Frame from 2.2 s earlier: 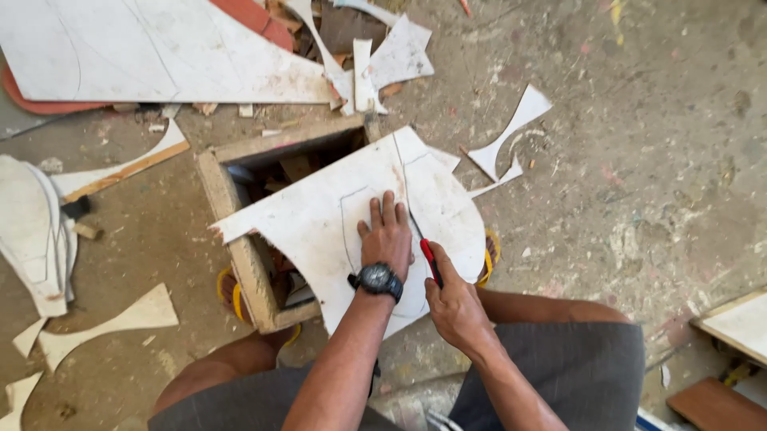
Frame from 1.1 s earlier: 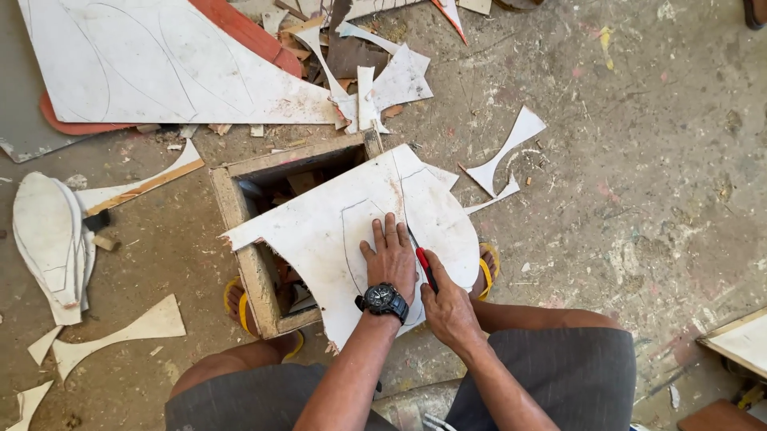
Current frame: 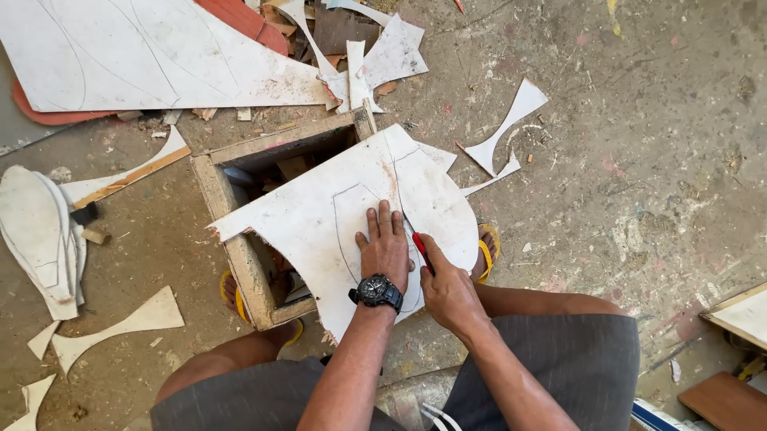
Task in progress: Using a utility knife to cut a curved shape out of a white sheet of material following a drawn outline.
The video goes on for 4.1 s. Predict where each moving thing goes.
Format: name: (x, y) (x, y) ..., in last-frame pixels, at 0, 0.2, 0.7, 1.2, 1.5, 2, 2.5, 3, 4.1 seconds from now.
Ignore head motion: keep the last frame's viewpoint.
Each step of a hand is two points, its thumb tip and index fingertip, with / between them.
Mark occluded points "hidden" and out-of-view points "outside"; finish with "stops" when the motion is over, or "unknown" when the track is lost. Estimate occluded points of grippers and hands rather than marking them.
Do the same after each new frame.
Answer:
red-handled cutting tool: (418, 243) (418, 246) (442, 282) (418, 247) (452, 298) (420, 251) (430, 265) (424, 262) (423, 259)
right hand: (425, 268)/(422, 233) (422, 275)/(419, 237) (448, 312)/(446, 272) (419, 275)/(419, 241) (457, 332)/(452, 287) (427, 280)/(421, 243) (439, 295)/(433, 254) (429, 291)/(428, 251) (426, 290)/(422, 251)

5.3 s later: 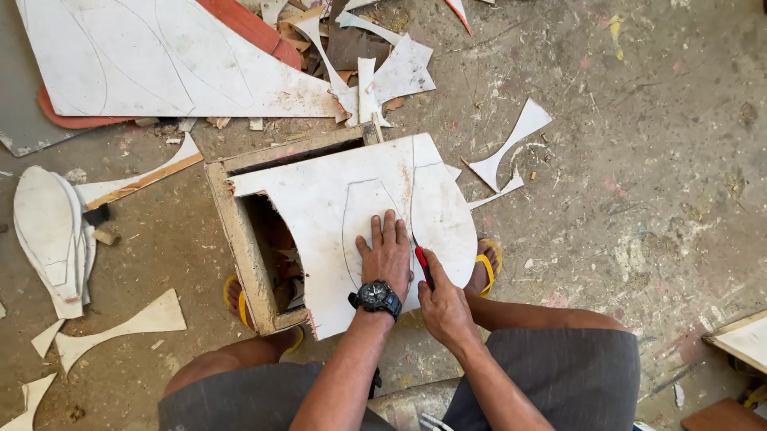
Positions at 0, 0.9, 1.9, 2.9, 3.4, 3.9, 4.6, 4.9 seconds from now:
red-handled cutting tool: (421, 256) (448, 302) (420, 255) (426, 267) (428, 276) (424, 273) (440, 278) (442, 278)
left hand: (404, 277)/(400, 225) (408, 273)/(401, 217) (401, 272)/(400, 223) (408, 275)/(400, 218) (406, 276)/(400, 220) (401, 273)/(396, 220) (396, 265)/(376, 221) (345, 252)/(293, 231)
right hand: (420, 283)/(423, 249) (454, 332)/(453, 293) (419, 279)/(420, 247) (431, 294)/(428, 258) (428, 305)/(424, 264) (421, 303)/(423, 264) (443, 303)/(443, 271) (445, 305)/(443, 271)

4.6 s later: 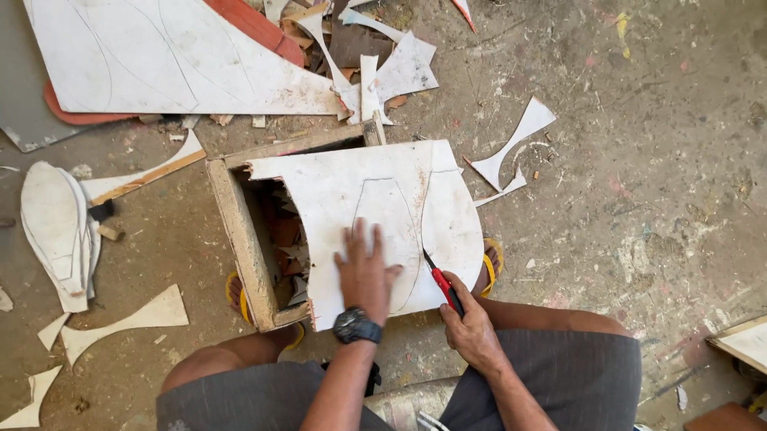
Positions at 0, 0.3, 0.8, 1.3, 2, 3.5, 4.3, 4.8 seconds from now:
red-handled cutting tool: (440, 279) (442, 279) (427, 261) (424, 258) (436, 276) (447, 303) (437, 290) (425, 262)
white board with drawn outlines: (374, 225) (375, 226) (368, 208) (367, 205) (370, 202) (367, 198) stops
left hand: (397, 265)/(377, 221) (345, 252)/(293, 230) (328, 239)/(295, 212) (415, 272)/(399, 225) (408, 267)/(398, 218) (405, 263)/(395, 218) (402, 262)/(392, 213) (411, 264)/(391, 216)
right hand: (442, 304)/(444, 271) (444, 306)/(444, 272) (423, 293)/(431, 256) (419, 283)/(425, 246) (440, 306)/(439, 270) (449, 331)/(451, 292) (443, 320)/(440, 282) (429, 291)/(427, 252)

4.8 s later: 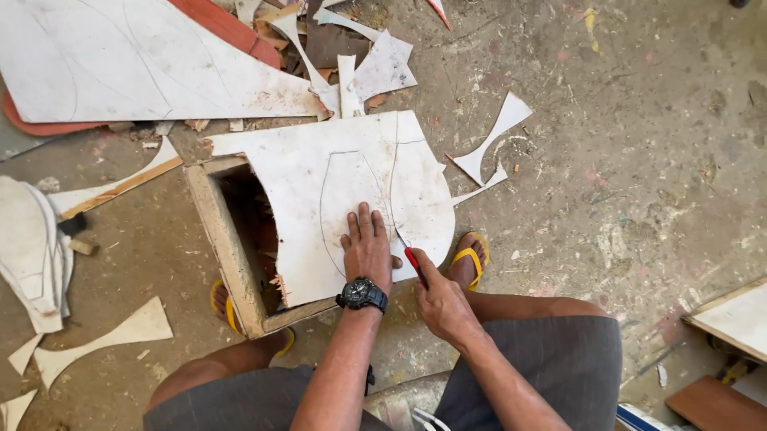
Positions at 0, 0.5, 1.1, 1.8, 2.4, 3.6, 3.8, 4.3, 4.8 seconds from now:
red-handled cutting tool: (411, 257) (409, 255) (412, 267) (412, 262) (416, 265) (414, 259) (415, 258) (416, 257) (432, 293)
left hand: (398, 260)/(375, 213) (400, 264)/(380, 217) (398, 267)/(382, 218) (397, 266)/(380, 216) (400, 264)/(383, 218) (395, 255)/(384, 219) (399, 269)/(393, 234) (392, 263)/(394, 237) (389, 268)/(391, 241)
right hand: (416, 287)/(412, 248) (412, 284)/(409, 247) (414, 293)/(412, 257) (421, 291)/(415, 251) (420, 293)/(414, 254) (417, 290)/(415, 250) (417, 289)/(416, 250) (418, 284)/(415, 248) (436, 317)/(434, 281)

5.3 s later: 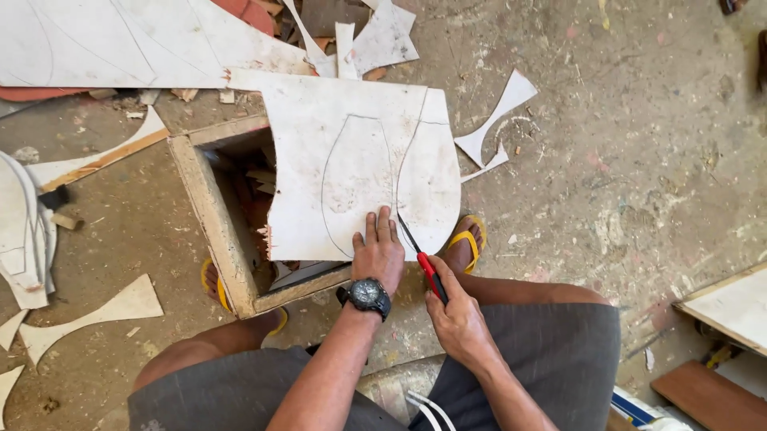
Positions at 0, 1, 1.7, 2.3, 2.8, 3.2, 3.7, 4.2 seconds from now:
red-handled cutting tool: (427, 265) (420, 268) (418, 249) (429, 282) (413, 246) (441, 299) (413, 247) (408, 236)
right hand: (430, 292)/(426, 257) (418, 298)/(417, 256) (419, 278)/(419, 240) (428, 311)/(429, 272) (418, 273)/(415, 237) (446, 332)/(444, 289) (413, 275)/(413, 237) (406, 264)/(405, 228)

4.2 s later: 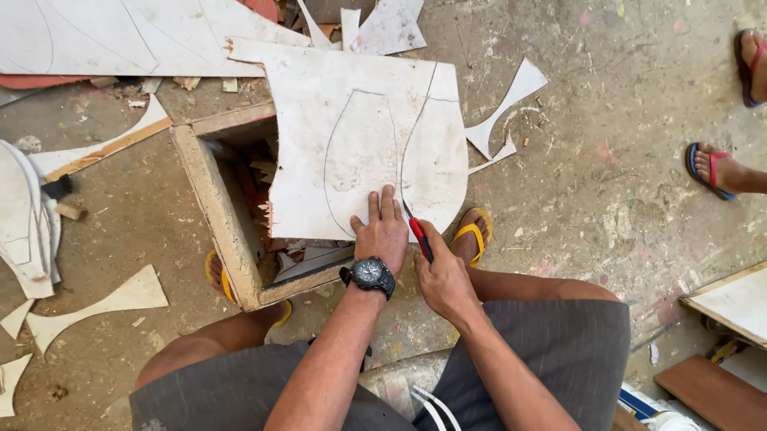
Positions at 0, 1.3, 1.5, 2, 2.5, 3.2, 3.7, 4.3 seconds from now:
red-handled cutting tool: (417, 229) (414, 228) (423, 246) (424, 241) (419, 241) (420, 244) (422, 245) (427, 256)
left hand: (390, 228)/(394, 202) (390, 231)/(395, 204) (390, 228)/(393, 202) (389, 229)/(395, 204) (389, 226)/(396, 201) (389, 216)/(391, 206) (403, 234)/(394, 206) (392, 220)/(396, 224)
right hand: (415, 257)/(414, 220) (411, 253)/(410, 218) (420, 277)/(419, 236) (425, 272)/(426, 230) (418, 272)/(418, 233) (417, 274)/(420, 234) (420, 276)/(422, 237) (430, 284)/(428, 246)

